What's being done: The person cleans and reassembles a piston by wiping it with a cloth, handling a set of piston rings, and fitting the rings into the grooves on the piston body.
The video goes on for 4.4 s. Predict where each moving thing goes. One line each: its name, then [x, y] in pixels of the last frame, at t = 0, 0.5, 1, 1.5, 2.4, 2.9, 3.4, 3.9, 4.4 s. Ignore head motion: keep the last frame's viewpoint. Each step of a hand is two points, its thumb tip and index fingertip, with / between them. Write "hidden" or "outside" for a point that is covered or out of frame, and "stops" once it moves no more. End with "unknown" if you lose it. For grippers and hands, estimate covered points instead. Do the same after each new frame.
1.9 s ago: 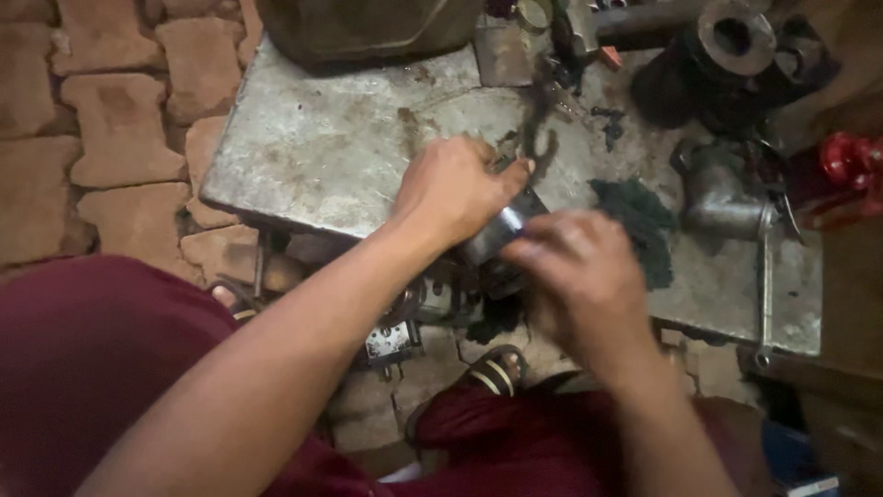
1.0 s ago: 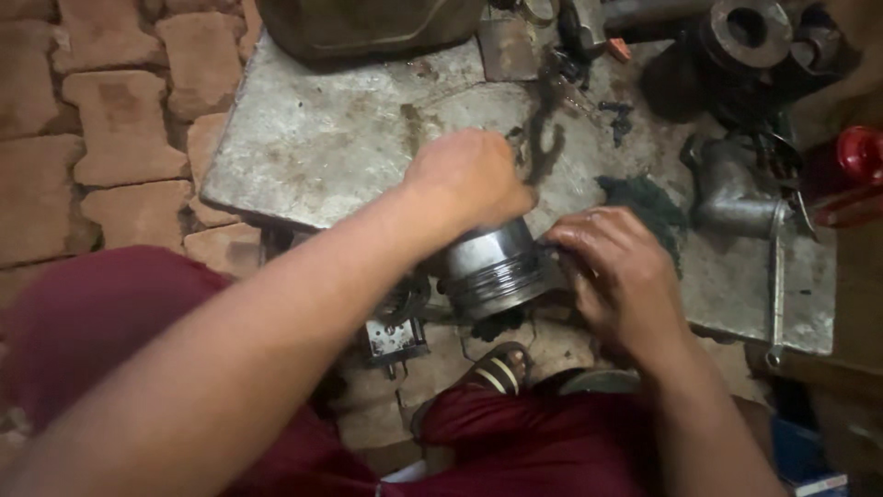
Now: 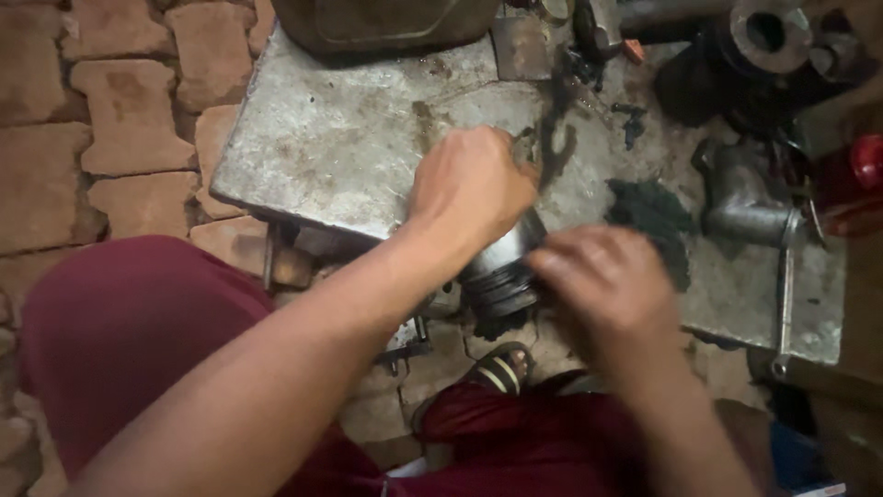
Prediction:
grooved metal piston: [497, 257] [509, 256] [504, 255] [510, 255] [516, 249] [512, 238] [530, 243] [536, 238] [537, 237]
small dark piece of sandpaper: [552, 260] [547, 264] [551, 265] [555, 267] [570, 258] [569, 243] [562, 253] [568, 248] [570, 243]
left hand: [518, 180]/[505, 182] [528, 163]/[510, 161] [525, 163]/[510, 163] [527, 167]/[513, 159] [552, 179]/[515, 196] [539, 193]/[501, 168] [564, 169]/[533, 152] stops
right hand: [539, 281]/[528, 252] [585, 277]/[569, 252] [566, 277]/[546, 254] [577, 264]/[556, 241] [590, 261]/[570, 237] [593, 262]/[575, 231] [586, 262]/[570, 234] [587, 264]/[572, 239] [595, 257]/[569, 225]

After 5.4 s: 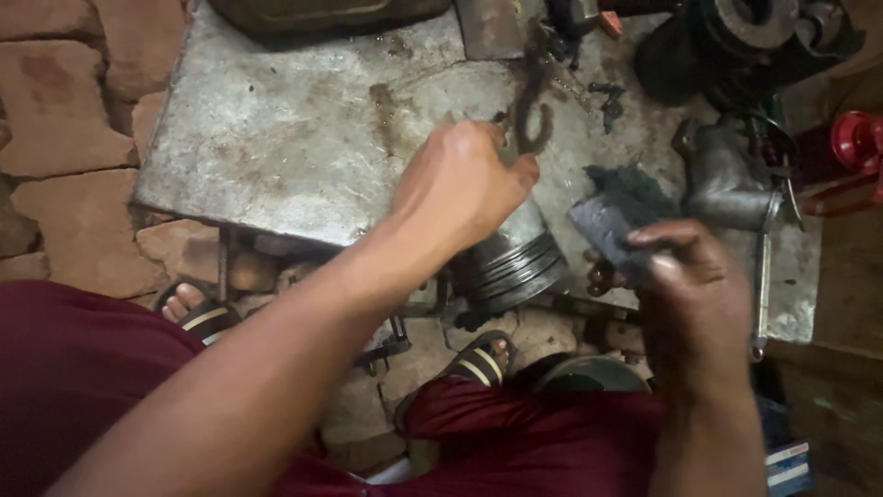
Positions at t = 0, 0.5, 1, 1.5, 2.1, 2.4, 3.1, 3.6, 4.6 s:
grooved metal piston: [505, 247] [511, 229] [499, 236] [501, 236] [494, 241] [495, 247] [505, 245] stops
small dark piece of sandpaper: [613, 232] [557, 234] [544, 235] [544, 239] hidden hidden hidden [547, 236] [549, 256]
right hand: [638, 254]/[646, 239] [589, 256]/[580, 222] [587, 258]/[552, 220] [570, 243]/[547, 222] [572, 259]/[536, 232] [555, 262]/[532, 240] [555, 259]/[531, 230] [576, 257]/[538, 231] [573, 267]/[545, 250]

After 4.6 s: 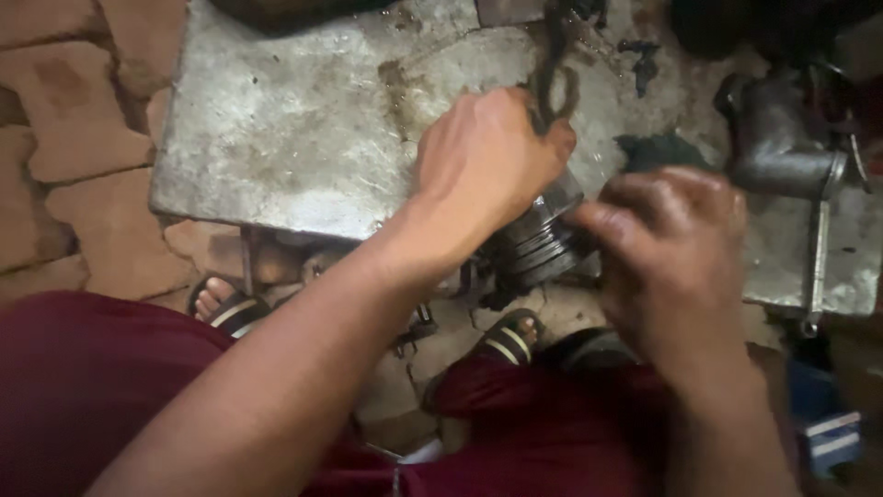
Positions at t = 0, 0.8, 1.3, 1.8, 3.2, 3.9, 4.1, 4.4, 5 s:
grooved metal piston: [531, 225] [527, 208] [512, 219] [501, 215] [501, 219] [503, 218] [504, 214] [520, 208] [506, 213]
small dark piece of sandpaper: [579, 235] [604, 205] [580, 216] [532, 204] [522, 209] [560, 208] [571, 207] [586, 207] hidden
left hand: [565, 132]/[530, 127] [575, 152]/[525, 142] [547, 140]/[485, 164] [539, 132]/[483, 157] [549, 132]/[505, 140] [548, 129]/[503, 136] [551, 129]/[504, 140] [552, 126]/[509, 130] [552, 128]/[503, 132]
right hand: [606, 245]/[575, 229] [622, 217]/[612, 189] [602, 235]/[584, 213] [571, 241]/[542, 218] [564, 251]/[532, 229] [549, 248]/[524, 232] [563, 244]/[536, 232] [619, 206]/[595, 193] [543, 253]/[517, 239]

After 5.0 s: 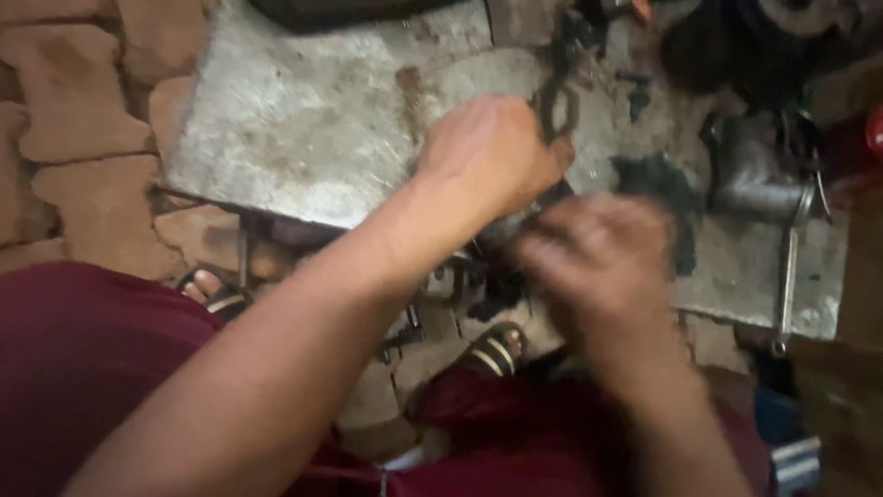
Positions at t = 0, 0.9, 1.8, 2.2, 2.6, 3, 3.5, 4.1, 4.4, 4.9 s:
small dark piece of sandpaper: hidden hidden [556, 230] [598, 227] [585, 232] [553, 249] [585, 230] hidden hidden hidden
left hand: [568, 144]/[520, 143] [571, 150]/[520, 145] [573, 158]/[514, 159] [574, 156]/[516, 159] [563, 170]/[504, 177] [557, 159]/[531, 136] [559, 161]/[523, 135] [557, 156]/[531, 145] [567, 150]/[536, 143] [566, 145]/[527, 138]
right hand: [551, 260]/[529, 244] [603, 246]/[570, 223] [580, 268]/[561, 245] [611, 255]/[584, 222] [610, 257]/[596, 229] [595, 270]/[566, 246] [599, 252]/[585, 230] [561, 258]/[548, 240] [581, 257]/[557, 238] [596, 243]/[572, 234]

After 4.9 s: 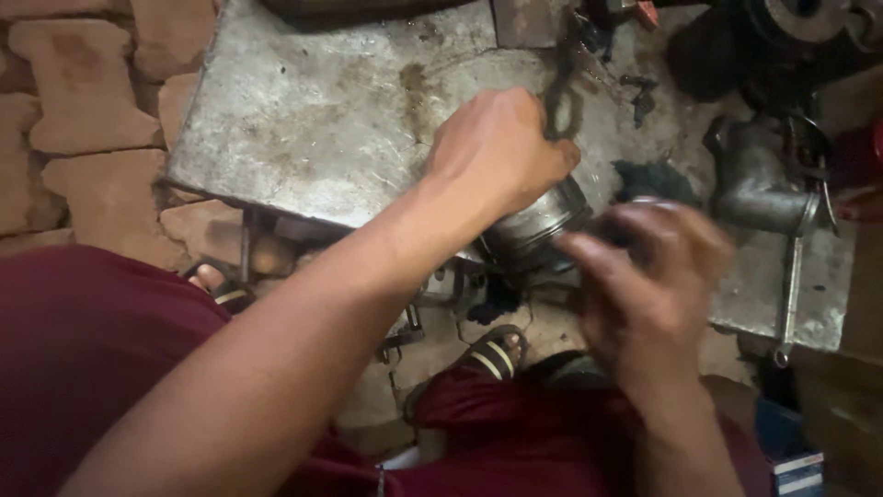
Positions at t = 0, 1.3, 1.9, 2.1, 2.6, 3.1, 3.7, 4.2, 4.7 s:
grooved metal piston: [528, 217] [515, 231] [481, 248] [480, 245] [492, 238] [499, 236] [500, 253] [498, 245] [500, 252]
small dark piece of sandpaper: hidden [570, 253] [551, 273] [551, 268] [521, 268] [560, 253] [561, 267] stops
left hand: [569, 149]/[532, 143] [551, 175]/[500, 172] [518, 175]/[476, 173] [535, 176]/[500, 181] [546, 170]/[520, 151] [537, 154]/[525, 156] [538, 150]/[514, 156] [538, 146]/[516, 152] [532, 144]/[516, 164]
right hand: [601, 246]/[576, 236] [596, 270]/[576, 238] [569, 296]/[561, 263] [571, 286]/[563, 252] [567, 286]/[543, 252] [584, 271]/[580, 239] [587, 296]/[569, 259] [574, 292]/[548, 270] [588, 273]/[579, 251]

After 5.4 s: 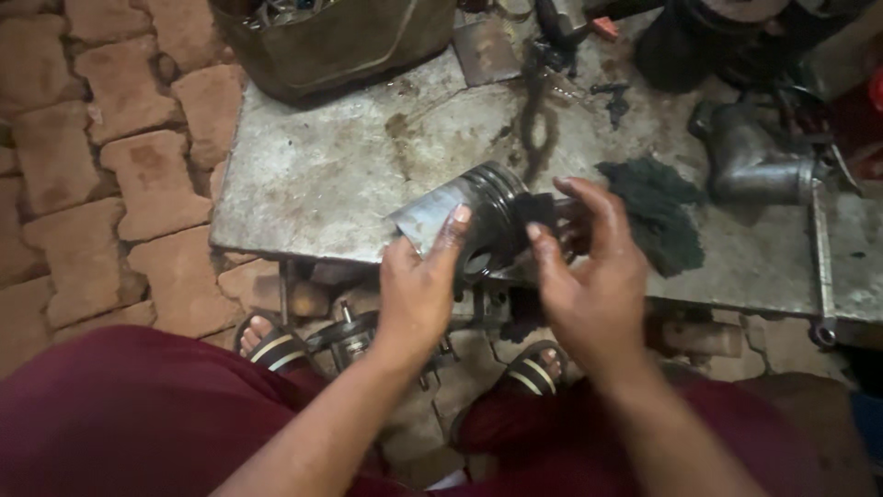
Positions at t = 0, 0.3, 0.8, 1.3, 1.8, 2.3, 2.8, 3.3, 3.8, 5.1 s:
grooved metal piston: [461, 221] [464, 220] [469, 224] [472, 222] [469, 223] [468, 222] [474, 225] [470, 223] [471, 213] [480, 218]
small dark piece of sandpaper: [538, 211] [549, 223] [540, 233] [545, 254] [539, 218] [541, 248] [587, 249] [550, 238] [552, 236] [558, 256]
left hand: [458, 225]/[443, 263] [453, 214]/[457, 225] [470, 242]/[471, 237] [472, 231]/[472, 223] [474, 240]/[477, 227] [468, 233]/[466, 213] [445, 241]/[472, 209] [458, 248]/[471, 219] [470, 222]/[471, 215] [473, 224]/[472, 223]
right hand: [539, 234]/[566, 188] [528, 242]/[558, 200] [527, 239]/[537, 231] [526, 228]/[534, 219] [523, 225]/[538, 218] [526, 236]/[542, 235] [567, 295]/[573, 259] [535, 243]/[549, 234] [527, 236]/[541, 228] [533, 233]/[549, 227]

